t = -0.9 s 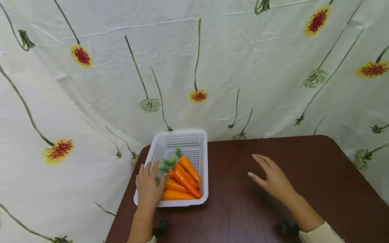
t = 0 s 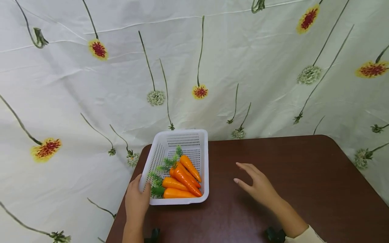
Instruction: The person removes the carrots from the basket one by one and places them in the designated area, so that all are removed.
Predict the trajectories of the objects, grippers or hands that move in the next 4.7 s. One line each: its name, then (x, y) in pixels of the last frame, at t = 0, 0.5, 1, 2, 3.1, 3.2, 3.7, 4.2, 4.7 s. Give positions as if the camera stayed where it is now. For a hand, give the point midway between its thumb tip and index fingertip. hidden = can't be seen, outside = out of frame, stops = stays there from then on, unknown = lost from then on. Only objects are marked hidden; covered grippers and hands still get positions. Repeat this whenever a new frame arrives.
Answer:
left hand: (136, 178) (134, 180) (133, 182) (134, 186) stops
right hand: (227, 172) (216, 177) (206, 179) (189, 179) (176, 174) (174, 174) (173, 172) (173, 174) (173, 177)

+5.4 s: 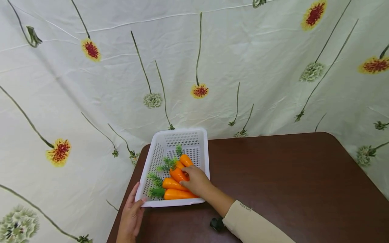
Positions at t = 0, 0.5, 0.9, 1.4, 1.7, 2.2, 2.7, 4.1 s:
slender dark orange toy carrot: (182, 177) (180, 175) (180, 174) (182, 171) (183, 168) (195, 164) (208, 160) (229, 169)
right hand: (173, 176) (172, 174) (172, 172) (174, 166) (176, 163) (187, 155) (201, 151) (221, 161)

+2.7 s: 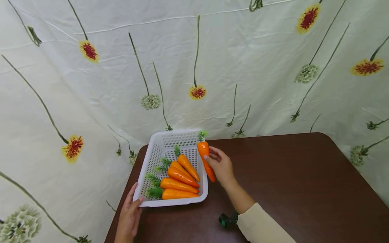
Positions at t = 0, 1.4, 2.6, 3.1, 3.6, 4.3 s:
slender dark orange toy carrot: (206, 159) (228, 165) (226, 169) (227, 169) (225, 165) (225, 165)
right hand: (199, 151) (219, 161) (221, 164) (222, 163) (221, 161) (216, 157)

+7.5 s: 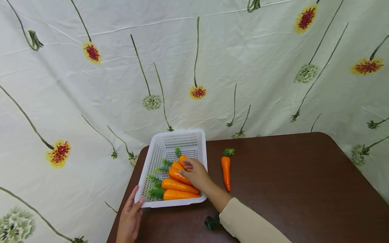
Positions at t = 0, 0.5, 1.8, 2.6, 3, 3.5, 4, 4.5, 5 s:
thick orange toy carrot: (179, 176) (179, 176) (176, 173) (177, 175) (178, 175) (176, 174) (175, 173) (171, 172) (173, 170)
right hand: (173, 165) (169, 167) (169, 173) (172, 176) (173, 177) (172, 176) (169, 174) (165, 173) (165, 169)

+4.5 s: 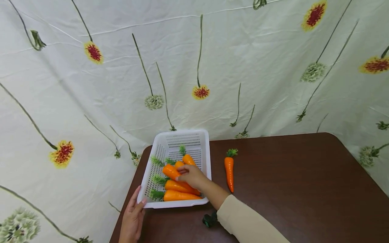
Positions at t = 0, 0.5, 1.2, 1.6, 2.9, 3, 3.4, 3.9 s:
thick orange toy carrot: (174, 174) (175, 172) (185, 162) (195, 158) (233, 164) (234, 165) (239, 168) (240, 171)
right hand: (168, 174) (168, 169) (178, 160) (188, 154) (225, 159) (227, 159) (232, 163) (233, 167)

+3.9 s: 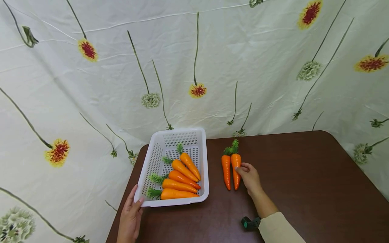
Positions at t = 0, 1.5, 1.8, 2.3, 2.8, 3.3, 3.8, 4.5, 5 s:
right hand: (230, 165) (233, 167) (235, 166) (236, 162) (228, 157) (215, 157) (205, 161) (188, 170) (176, 174)

